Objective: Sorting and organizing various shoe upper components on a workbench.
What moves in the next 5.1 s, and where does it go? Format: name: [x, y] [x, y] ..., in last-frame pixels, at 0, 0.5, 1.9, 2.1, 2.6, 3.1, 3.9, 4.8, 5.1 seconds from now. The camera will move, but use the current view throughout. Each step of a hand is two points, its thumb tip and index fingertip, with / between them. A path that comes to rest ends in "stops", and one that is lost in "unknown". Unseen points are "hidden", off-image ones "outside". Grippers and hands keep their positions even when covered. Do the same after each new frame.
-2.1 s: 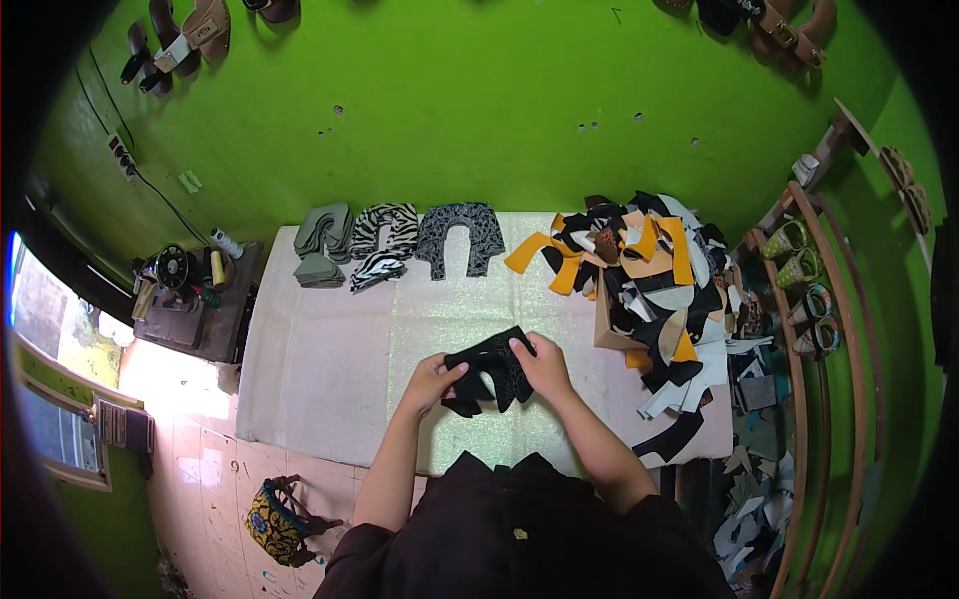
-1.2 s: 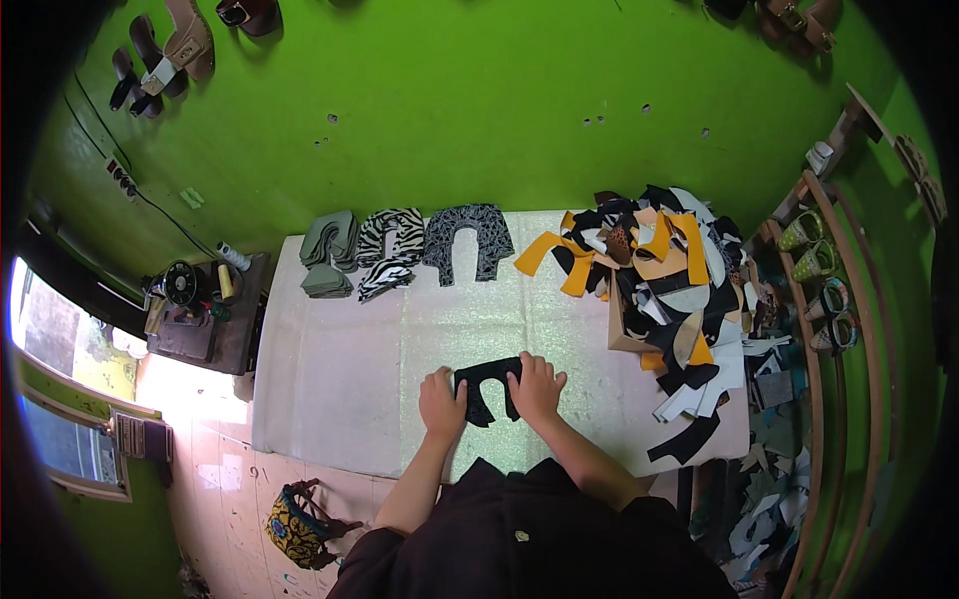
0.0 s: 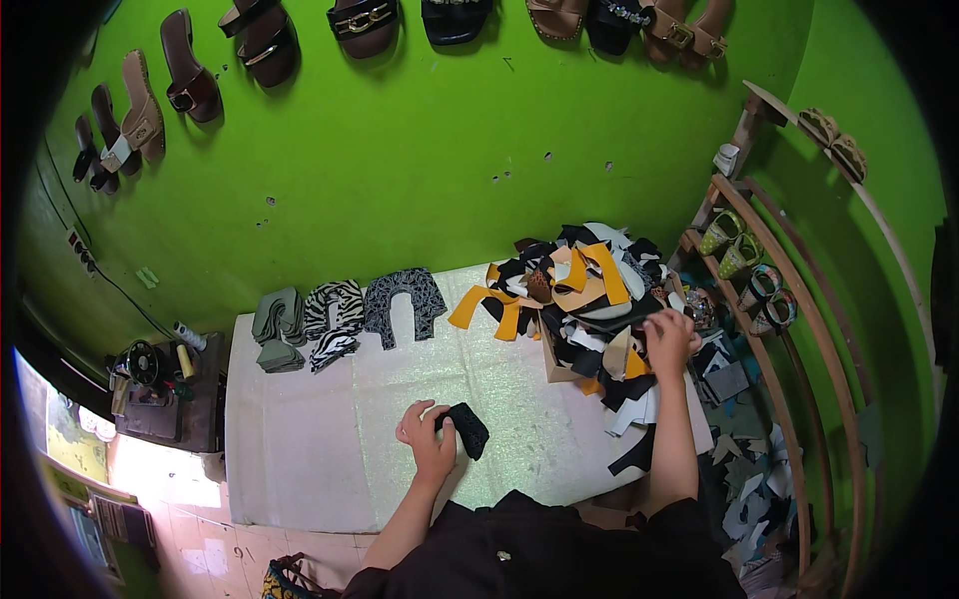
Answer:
black U-shaped shoe upper piece: [637, 317] [562, 350] [432, 446] [429, 412] [423, 415] [433, 422] stops
left hand: [449, 424]/[446, 411] [483, 421]/[466, 394] [430, 472]/[415, 473] [422, 429]/[420, 428] [418, 437]/[410, 439] [451, 451]/[438, 427] [468, 450]/[467, 438] [457, 432]/[458, 410] [454, 421]/[458, 403]
right hand: [647, 331]/[651, 324] [574, 327]/[576, 310] [481, 435]/[482, 432] [478, 413]/[484, 415] [464, 420]/[477, 423] [464, 446]/[462, 417] [498, 436]/[465, 425] [561, 359]/[564, 350] [561, 348]/[564, 342]

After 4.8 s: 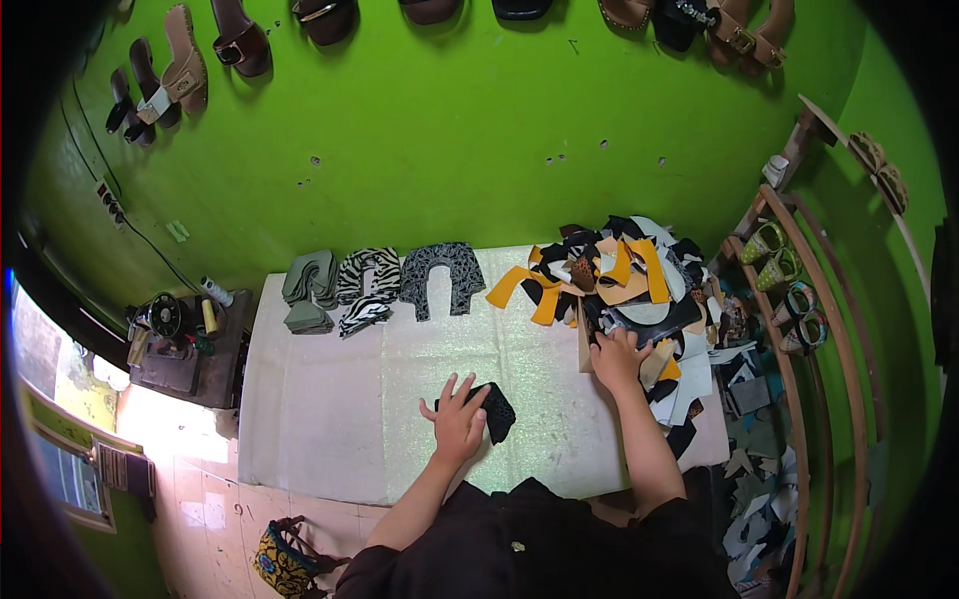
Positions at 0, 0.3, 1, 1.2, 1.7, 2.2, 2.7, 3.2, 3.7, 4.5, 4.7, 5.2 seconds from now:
black U-shaped shoe upper piece: [607, 326] [604, 322] [536, 406] [504, 425] [498, 450] [477, 407] [469, 396] stops
black U-shaped shoe upper piece: hidden hidden [577, 343] [577, 343] [577, 343] [577, 343] [577, 343] [577, 343] [577, 343] [485, 406] [480, 411] [432, 417]
left hand: [484, 411]/[488, 389] [484, 400]/[489, 382] [516, 420]/[522, 403] [498, 424]/[516, 404] [505, 453]/[495, 453] [452, 422]/[454, 421] [432, 400]/[430, 398] [440, 406]/[433, 405] [480, 435]/[464, 407] [493, 414]/[473, 376] [472, 419]/[471, 417] [438, 415]/[440, 417]
right hand: [595, 349]/[599, 341] [597, 337]/[600, 333] [555, 387]/[549, 385] [518, 445]/[511, 447] [529, 440]/[515, 403] [508, 412]/[509, 420] [498, 402]/[503, 402] [496, 406]/[505, 411] [485, 422]/[487, 396] [497, 402]/[494, 393] [491, 419]/[492, 406] [491, 424]/[491, 377]

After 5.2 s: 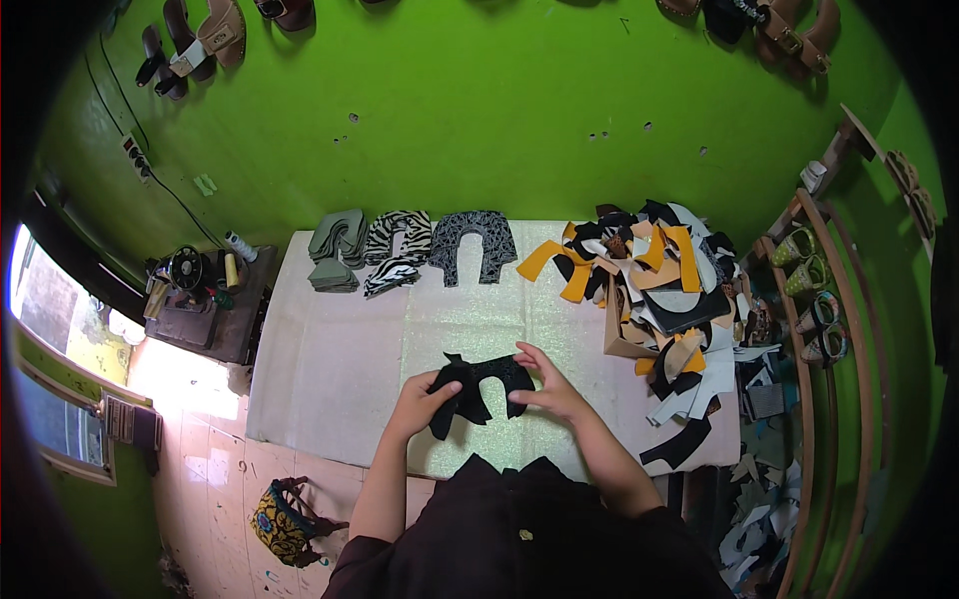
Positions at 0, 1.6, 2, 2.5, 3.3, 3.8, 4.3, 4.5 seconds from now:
black U-shaped shoe upper piece: [453, 383] [498, 367] stops
black U-shaped shoe upper piece: hidden hidden hidden [592, 233] [589, 194] [581, 304] [576, 369] [579, 379]
left hand: [459, 382]/[460, 384] [483, 394]/[471, 366] [478, 380]/[474, 362] [468, 384]/[466, 374] [472, 375]/[472, 366] [552, 315]/[558, 310] [565, 363]/[569, 351] [565, 359]/[573, 356]
right hand: [511, 396]/[515, 349] [513, 390]/[522, 361] [581, 323]/[578, 319] [574, 261]/[576, 241] [594, 196]/[597, 189] [593, 314]/[591, 299] [620, 383]/[620, 349] [621, 385]/[624, 353]

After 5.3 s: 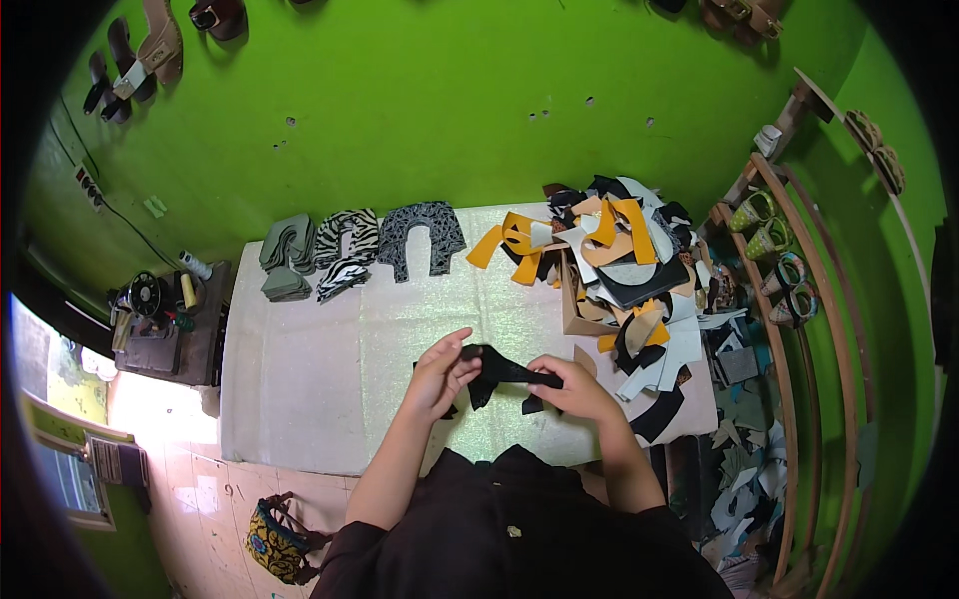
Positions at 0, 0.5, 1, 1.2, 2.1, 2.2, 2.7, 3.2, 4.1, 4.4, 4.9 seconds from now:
black U-shaped shoe upper piece: [505, 368] [448, 401] [473, 396] [466, 426] [443, 358] stops
black U-shaped shoe upper piece: hidden hidden hidden hidden hidden hidden hidden hidden [532, 313] [531, 359] [473, 384]
left hand: [461, 346]/[469, 329] [449, 374]/[454, 369] [470, 405]/[459, 361] [462, 428]/[483, 401] [421, 371]/[413, 369] [420, 371]/[414, 369] [440, 385]/[434, 361] [442, 385]/[430, 361] [467, 368]/[472, 365] [497, 358]/[496, 332] [455, 396]/[465, 399]
right hand: [531, 393]/[528, 372] [455, 449]/[451, 412] [481, 414]/[484, 364] [487, 410]/[479, 383] [482, 367]/[489, 374] [479, 366]/[487, 374] [466, 387]/[463, 363] [513, 302]/[520, 290] [531, 346]/[532, 337] [538, 385]/[538, 383] [502, 323]/[492, 321]

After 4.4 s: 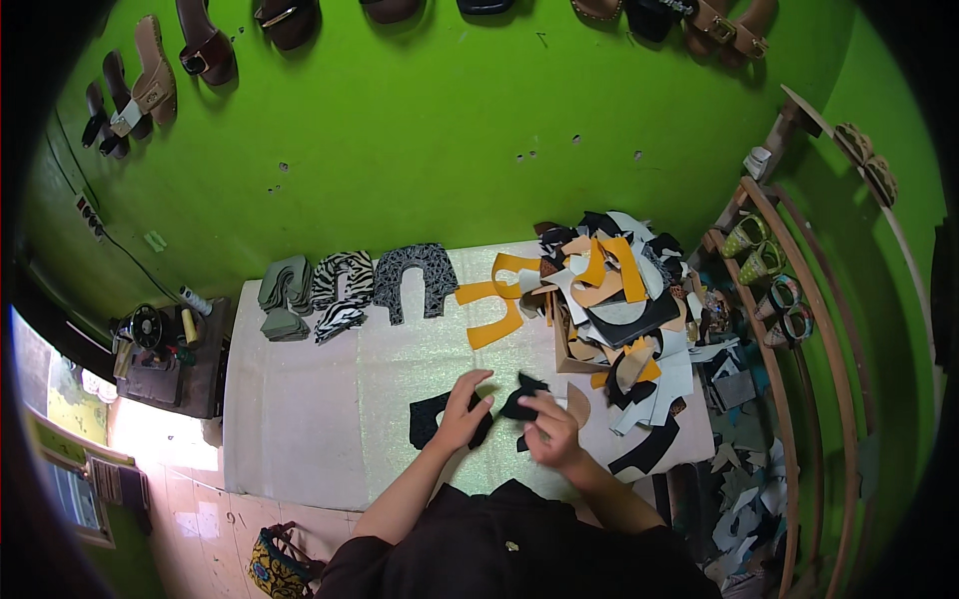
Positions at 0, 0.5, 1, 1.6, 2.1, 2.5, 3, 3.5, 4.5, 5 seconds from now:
black U-shaped shoe upper piece: [523, 398] [465, 425] [420, 454] [443, 409] [444, 409] [442, 399] stops
small olive green half-moon piece: hidden hidden hidden hidden hidden hidden hidden hidden [448, 420] [386, 420]
left hand: [491, 398]/[489, 372] [449, 437]/[460, 439] [426, 427]/[430, 421] [428, 443]/[434, 433] [432, 423]/[433, 415] [419, 414]/[416, 408] [424, 426]/[408, 411] [450, 428]/[432, 400] [434, 413]/[448, 414] [365, 415]/[379, 416]
right hand: [530, 424]/[530, 421] [495, 364]/[485, 361] [491, 346]/[502, 325] [468, 403]/[466, 407] [465, 416]/[478, 389] [471, 407]/[468, 403] [476, 413]/[489, 411] [469, 408]/[471, 386] [458, 438]/[450, 418] [405, 417]/[397, 411]

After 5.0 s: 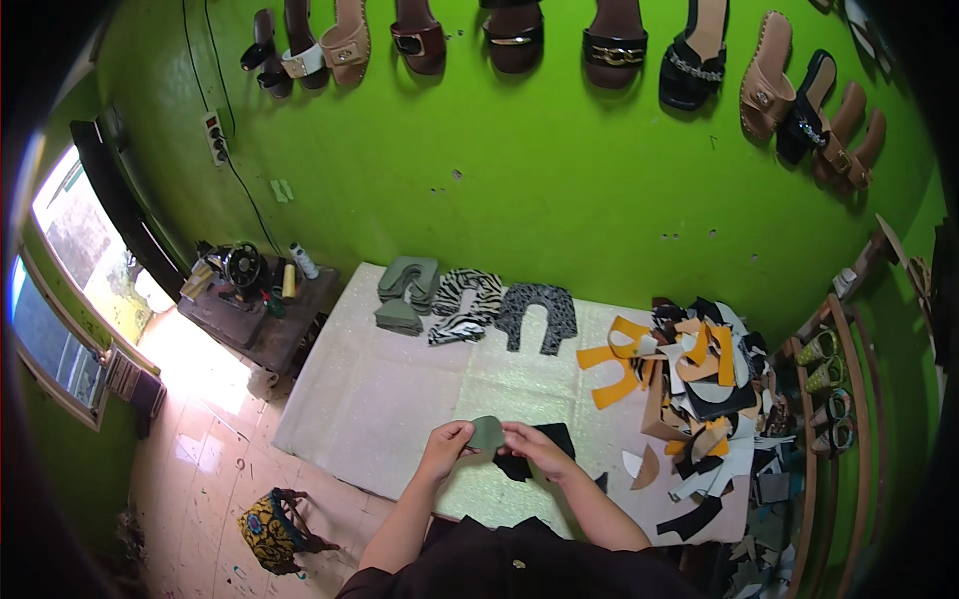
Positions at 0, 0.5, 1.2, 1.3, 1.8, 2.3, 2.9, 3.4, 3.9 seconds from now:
small olive green half-moon piece: [484, 434] [410, 342] [401, 316] stops
small zebra-print half-moon piece: hidden hidden hidden hidden hidden [639, 371] [564, 385] [474, 358] [473, 330]
left hand: [469, 424]/[479, 429] [393, 333]/[383, 355] [385, 304]/[369, 293] [377, 320]/[362, 307] [495, 424]/[496, 412] [510, 424]/[513, 419] [504, 415]/[505, 403] [457, 364]/[454, 363] [458, 351]/[447, 316]
right hand: [508, 436]/[497, 429] [429, 351]/[435, 361] [427, 323]/[437, 323] [450, 337]/[456, 332] [634, 379]/[642, 375] [628, 370]/[643, 374] [569, 392]/[567, 395] [493, 364]/[492, 372] [489, 332]/[490, 339]

